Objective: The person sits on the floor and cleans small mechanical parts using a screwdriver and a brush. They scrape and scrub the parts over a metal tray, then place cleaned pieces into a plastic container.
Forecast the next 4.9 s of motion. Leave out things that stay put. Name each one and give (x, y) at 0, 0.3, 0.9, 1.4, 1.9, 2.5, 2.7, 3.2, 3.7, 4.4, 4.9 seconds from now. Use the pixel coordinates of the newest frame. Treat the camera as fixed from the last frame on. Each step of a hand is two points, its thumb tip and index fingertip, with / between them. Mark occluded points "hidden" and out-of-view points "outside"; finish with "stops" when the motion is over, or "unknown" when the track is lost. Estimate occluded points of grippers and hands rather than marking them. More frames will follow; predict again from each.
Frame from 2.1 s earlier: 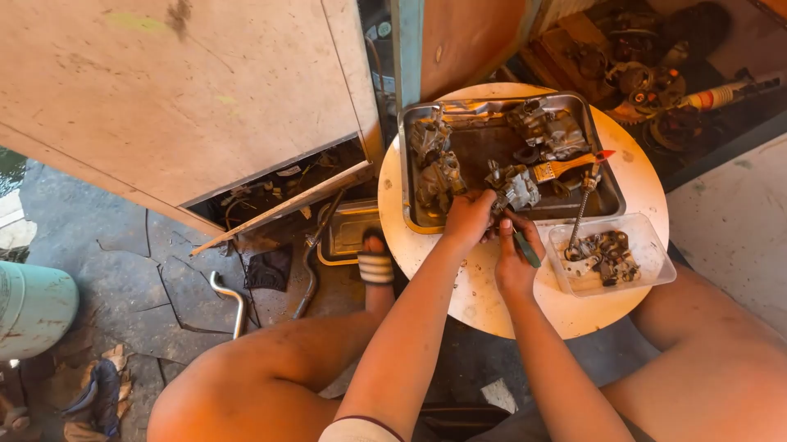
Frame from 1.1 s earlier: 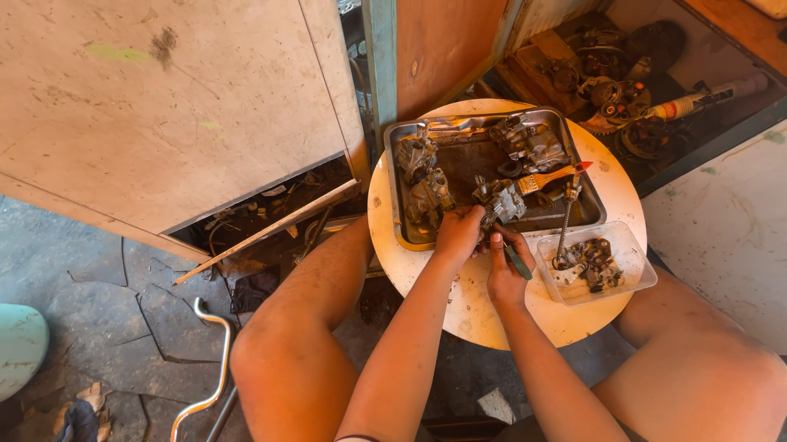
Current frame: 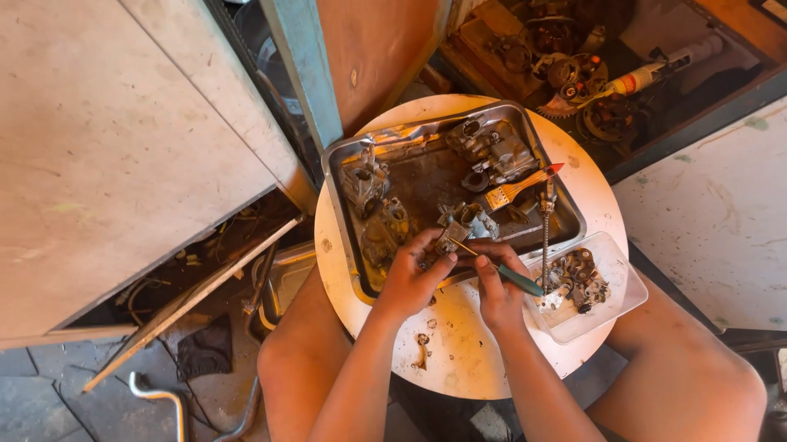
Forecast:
green-handled screwdriver: (504, 270) (505, 268) (497, 284) (515, 304) (524, 290) (529, 312) (517, 327) (518, 325) (523, 319) stops
small metal carburetor slide assembly: (448, 241) (449, 247) (447, 271) (459, 295) (457, 284) stops
left hand: (460, 256)/(450, 232) (456, 259)/(451, 235) (465, 283)/(456, 257) (477, 310)/(463, 281) (465, 299)/(457, 274) (471, 295)/(452, 267) (472, 295)/(453, 264) (464, 298)/(457, 269) stops
right hand: (478, 253)/(467, 247) (479, 251)/(471, 250) (472, 271)/(463, 269) (482, 294)/(473, 291) (495, 283)/(491, 286) (520, 296)/(504, 288) (500, 307)/(491, 300) (501, 307)/(487, 300) (502, 303)/(486, 298) (504, 306)/(490, 303) (508, 300)/(493, 295)

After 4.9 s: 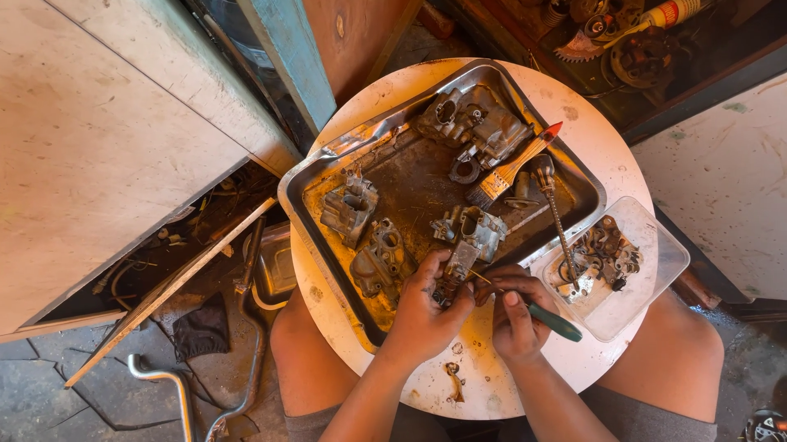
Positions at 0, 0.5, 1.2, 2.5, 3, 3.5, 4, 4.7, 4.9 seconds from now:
green-handled screwdriver: (530, 308) (530, 287) (526, 281) (534, 284) (540, 285) (468, 357) (413, 339) (375, 330) (375, 330)
small metal carburetor slide assembly: (456, 269) (461, 277) (461, 278) (461, 275) (455, 273) (412, 283) (379, 282) (385, 295) (365, 297)
grey metal carburetor body: (475, 230) (475, 230) (475, 230) (475, 230) (475, 230) (475, 230) (475, 230) (465, 236) (461, 240)
left hand: (466, 285)/(457, 257) (478, 293)/(475, 259) (475, 292)/(468, 260) (473, 287)/(467, 265) (469, 282)/(467, 264) (381, 289)/(411, 257) (374, 310)/(378, 250) (388, 302)/(394, 273) (365, 313)/(363, 268)
right hand: (514, 291)/(497, 285) (516, 282)/(502, 278) (513, 275)/(500, 276) (515, 274)/(502, 273) (524, 270)/(514, 264) (477, 348)/(492, 354) (465, 301)/(450, 303) (451, 265)/(480, 222) (447, 266)/(472, 228)

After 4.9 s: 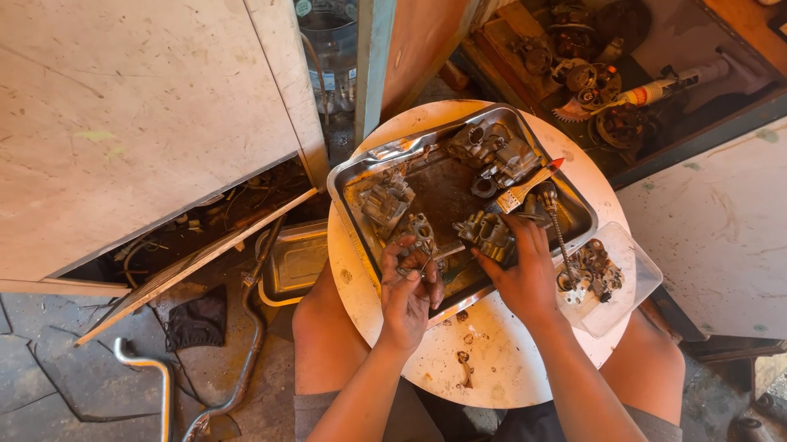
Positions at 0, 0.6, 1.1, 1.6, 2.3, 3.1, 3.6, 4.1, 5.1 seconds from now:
small metal carburetor slide assembly: (416, 262) (453, 274) (460, 265) (464, 265) (464, 272) (464, 264) (469, 262) (481, 254) (464, 255)
left hand: (417, 273)/(415, 239) (472, 279)/(462, 249) (468, 273)/(472, 250) (473, 276)/(471, 249) (471, 276)/(476, 253) (495, 261)/(471, 250) (499, 258)/(476, 248) (496, 264)/(493, 233) (481, 261)/(477, 236)
right hand: (476, 252)/(503, 219) (498, 258)/(514, 236) (499, 255)/(518, 236) (499, 254)/(515, 237) (505, 258)/(512, 237) (497, 255)/(509, 238) stops

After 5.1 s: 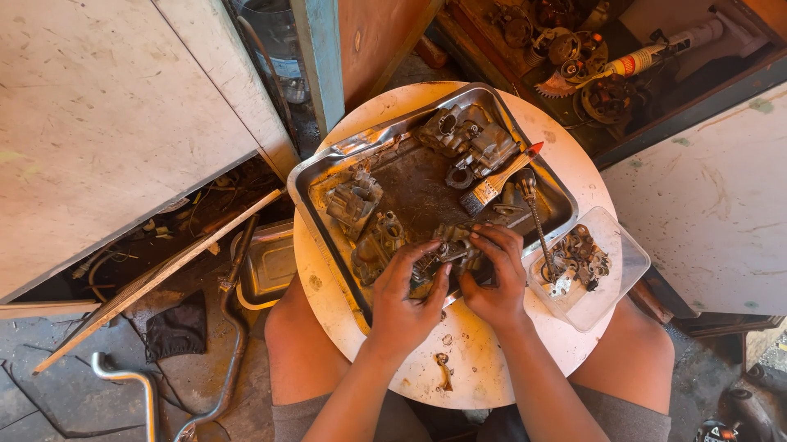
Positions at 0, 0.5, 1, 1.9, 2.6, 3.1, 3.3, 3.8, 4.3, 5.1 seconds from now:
small metal carburetor slide assembly: (427, 264) (407, 273) (429, 270) (438, 265) (411, 265) (419, 279) (418, 254) (418, 251) (417, 254) (408, 236)
left hand: (446, 269)/(439, 243) (446, 276)/(424, 247) (438, 269)/(443, 281) (465, 275)/(443, 240) (411, 306)/(427, 268) (419, 289)/(425, 268) (418, 263)/(409, 249) (456, 253)/(423, 237) (454, 254)/(423, 243) (447, 248)/(416, 218)
right hand: (464, 258)/(472, 238) (462, 260)/(469, 238) (461, 260)/(468, 238) (467, 262)/(468, 234) (465, 259)/(468, 233) (468, 261)/(470, 235) (467, 260)/(470, 234) (468, 261)/(469, 236) (467, 259)/(470, 238) (453, 252)/(458, 230)

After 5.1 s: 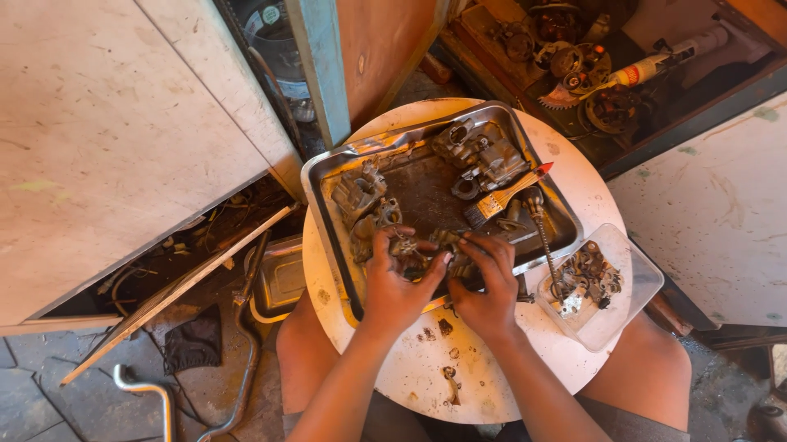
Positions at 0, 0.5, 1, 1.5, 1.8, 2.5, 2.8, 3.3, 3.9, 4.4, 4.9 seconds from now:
small metal carburetor slide assembly: (411, 252) (413, 260) (414, 266) (414, 265) (418, 264) (435, 254) (445, 254) (452, 253) hidden hidden hidden
grey metal carburetor body: (456, 252) (457, 254) (455, 254) (454, 253) (451, 253) (457, 255) (458, 255) (463, 255) (490, 242) (463, 249) (467, 247)
left hand: (449, 263)/(418, 234) (446, 265)/(416, 243) (445, 271)/(414, 251) (447, 273)/(419, 251) (450, 270)/(422, 247) (431, 270)/(436, 226) (450, 270)/(444, 266) (453, 268)/(447, 265) (475, 297)/(464, 263) (458, 277)/(445, 245) (452, 279)/(454, 251)
right hand: (457, 266)/(460, 244) (461, 267)/(469, 250) (459, 266)/(467, 251) (456, 265)/(466, 252) (455, 263)/(464, 252) (459, 265)/(463, 248) (459, 266)/(466, 248) (457, 264)/(473, 243) (463, 263)/(508, 235) (456, 294)/(471, 237) (472, 258)/(480, 224)

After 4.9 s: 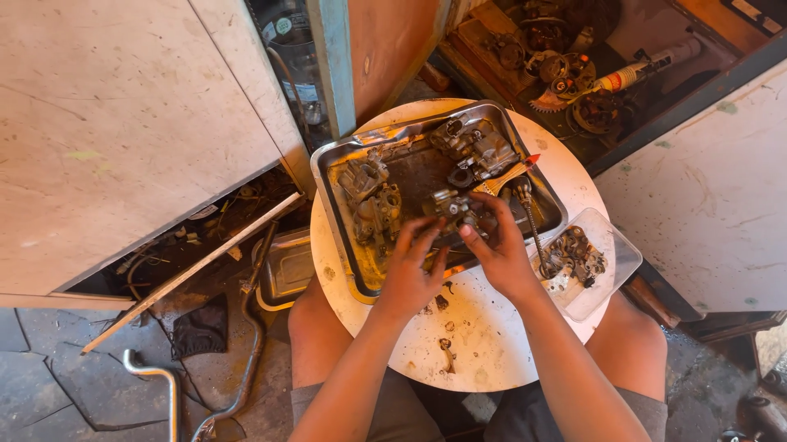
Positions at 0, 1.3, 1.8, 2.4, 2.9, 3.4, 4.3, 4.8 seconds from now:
green-handled screwdriver: hidden hidden (417, 240) (408, 241) (471, 232) (467, 251) (449, 250) hidden
grey metal carburetor body: (459, 216) (456, 217) (430, 208) (336, 229) (395, 250) (415, 256) stops
left hand: (445, 246)/(448, 219) (454, 234)/(451, 226) (442, 242)/(426, 212) (350, 242)/(320, 236) (413, 270)/(394, 242) (430, 276)/(420, 251) (431, 278)/(423, 249) (431, 275)/(423, 242)
right hand: (464, 227)/(471, 197) (460, 249)/(468, 209) (452, 235)/(448, 200) (424, 238)/(417, 240) (458, 230)/(455, 226) (458, 263)/(452, 256) (435, 257)/(429, 259) (429, 258)/(422, 250)

